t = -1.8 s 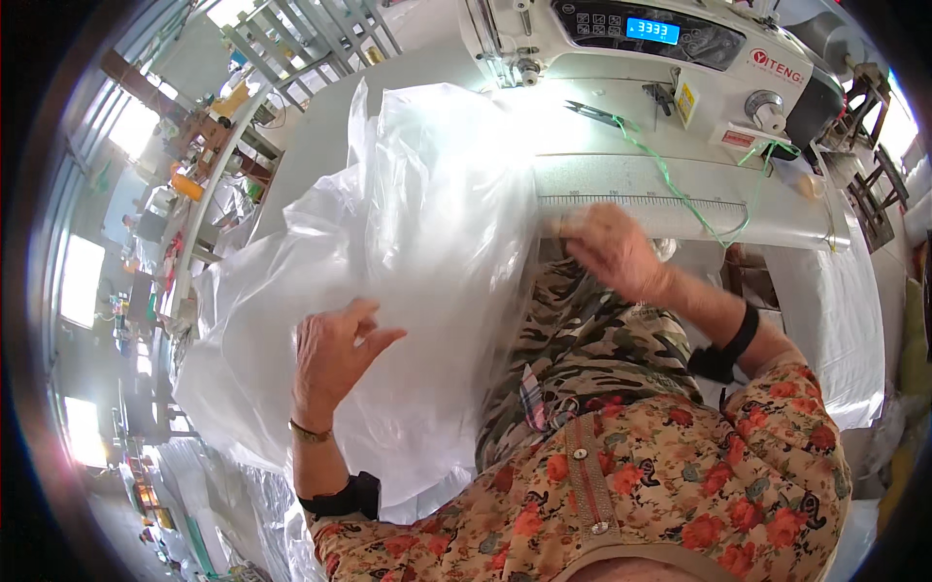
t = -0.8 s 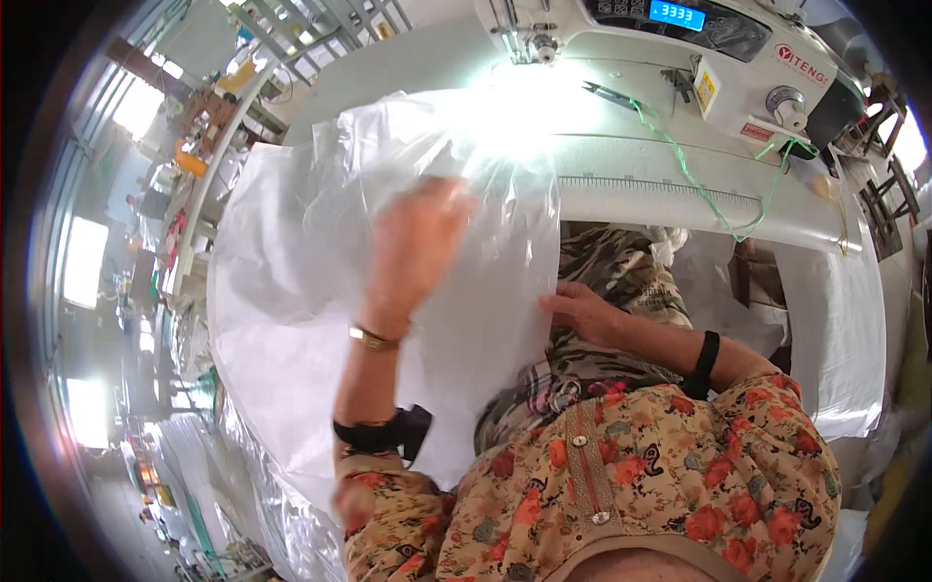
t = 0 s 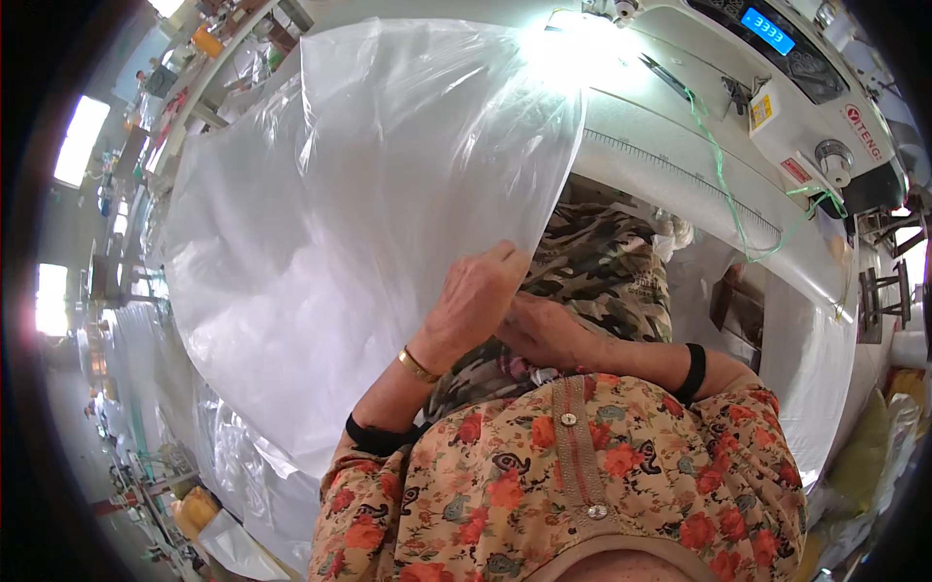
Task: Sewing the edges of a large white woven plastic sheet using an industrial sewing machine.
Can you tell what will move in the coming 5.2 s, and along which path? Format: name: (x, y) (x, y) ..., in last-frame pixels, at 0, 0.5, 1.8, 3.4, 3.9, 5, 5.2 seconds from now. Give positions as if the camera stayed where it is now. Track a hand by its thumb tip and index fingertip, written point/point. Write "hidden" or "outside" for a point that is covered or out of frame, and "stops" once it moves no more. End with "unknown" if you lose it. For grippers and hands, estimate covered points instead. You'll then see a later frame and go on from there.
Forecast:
large white woven plastic sheet with clear liner: (357, 226) (357, 253) (337, 187) (396, 177) (414, 180) (395, 221) (390, 217)
left hand: (517, 272)/(514, 267) (494, 282)/(501, 259) (531, 162)/(544, 146) (426, 78)/(420, 57) (418, 78)/(413, 59) (499, 323)/(492, 327) (484, 324)/(482, 322)
right hand: (497, 332)/(495, 314) (575, 128)/(562, 116) (568, 107)/(580, 79) (428, 322)/(421, 326) (511, 405)/(503, 408) (474, 415)/(493, 403) (496, 380)/(494, 368)

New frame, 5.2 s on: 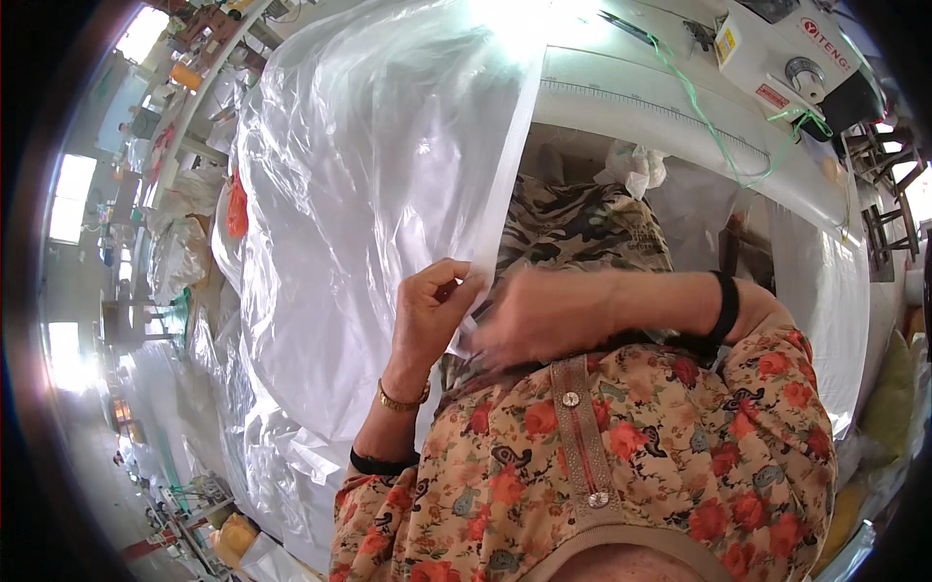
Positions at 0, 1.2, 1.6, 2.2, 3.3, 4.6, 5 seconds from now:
large white woven plastic sheet with clear liner: (371, 196) (380, 98) (372, 86) (346, 127) (360, 165) (368, 154) (364, 155)
left hand: (477, 283)/(476, 282) (492, 195)/(484, 198) (506, 93)/(494, 99) (420, 106)/(396, 78) (406, 81)/(390, 55) (451, 237)/(446, 229) (465, 282)/(464, 263)
right hand: (497, 336)/(494, 325) (517, 73)/(536, 37) (523, 69)/(528, 43) (548, 43)/(537, 21) (451, 201)/(435, 235) (465, 304)/(463, 315) (463, 321)/(472, 319)

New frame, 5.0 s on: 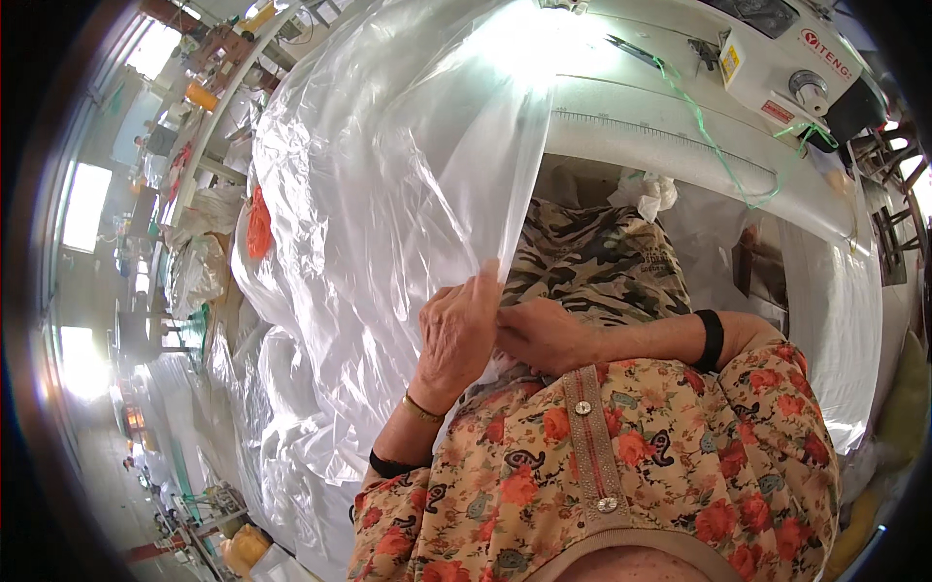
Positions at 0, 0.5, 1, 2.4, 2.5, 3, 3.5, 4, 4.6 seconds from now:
large white woven plastic sheet with clear liner: (400, 182) (395, 202) (404, 206) (375, 148) (375, 146) (358, 152) (352, 135) (362, 129) (377, 247)
black thread snips on a green cord: (633, 51) (633, 51) (633, 51) (633, 51) (633, 51) (610, 59) (558, 81) (545, 70) (613, 71)
left hand: (496, 301)/(495, 283) (498, 287)/(491, 288) (482, 313)/(480, 272) (536, 90)/(535, 91) (537, 87)/(536, 88) (495, 57)/(490, 57) (488, 84)/(488, 81) (496, 78)/(491, 77) (519, 136)/(503, 108)
right hand: (494, 337)/(501, 335) (501, 328)/(514, 323) (551, 80)/(557, 62) (562, 89)/(562, 73) (567, 87)/(566, 70) (613, 75)/(622, 63) (554, 98)/(569, 89) (549, 77)/(557, 78) (468, 65)/(468, 50)

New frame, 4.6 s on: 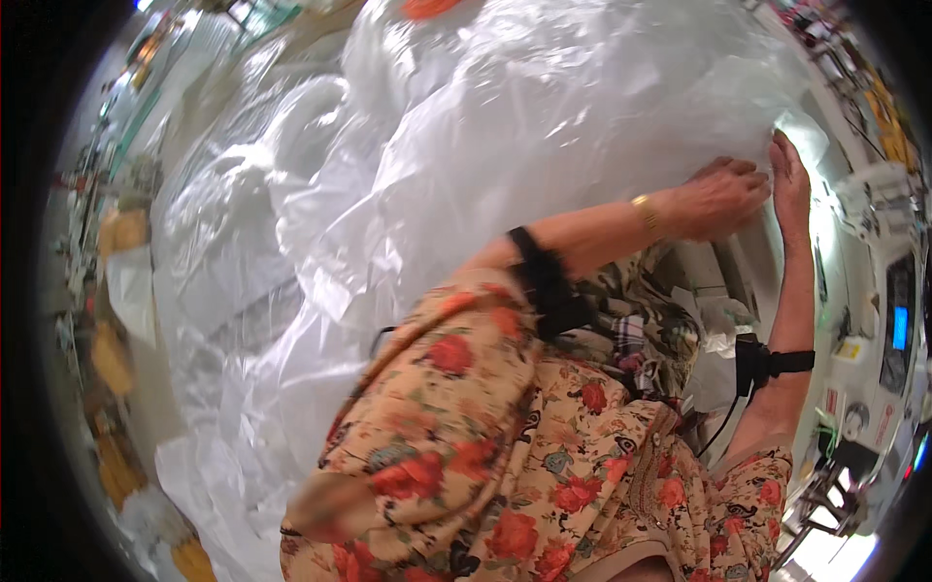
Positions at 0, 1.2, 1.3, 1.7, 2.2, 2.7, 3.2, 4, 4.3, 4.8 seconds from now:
large white woven plastic sheet with clear liner: (553, 131) (535, 172) (524, 162) (534, 147) (573, 175) (561, 167) (503, 148) (474, 70) (472, 73) (487, 83)
left hand: (749, 225)/(763, 198) (464, 324)/(457, 331) (454, 308)/(457, 311) (447, 230)/(453, 218) (877, 174)/(850, 187) (557, 174)/(530, 75) (423, 7)/outside outside outside outside
right hand: (773, 145)/(776, 131) (754, 137)/(765, 124) (751, 136)/(762, 122) (757, 142)/(773, 131) (675, 137)/(681, 112) outside outside (539, 217)/(540, 198) (538, 255)/(518, 242) (557, 210)/(512, 216)

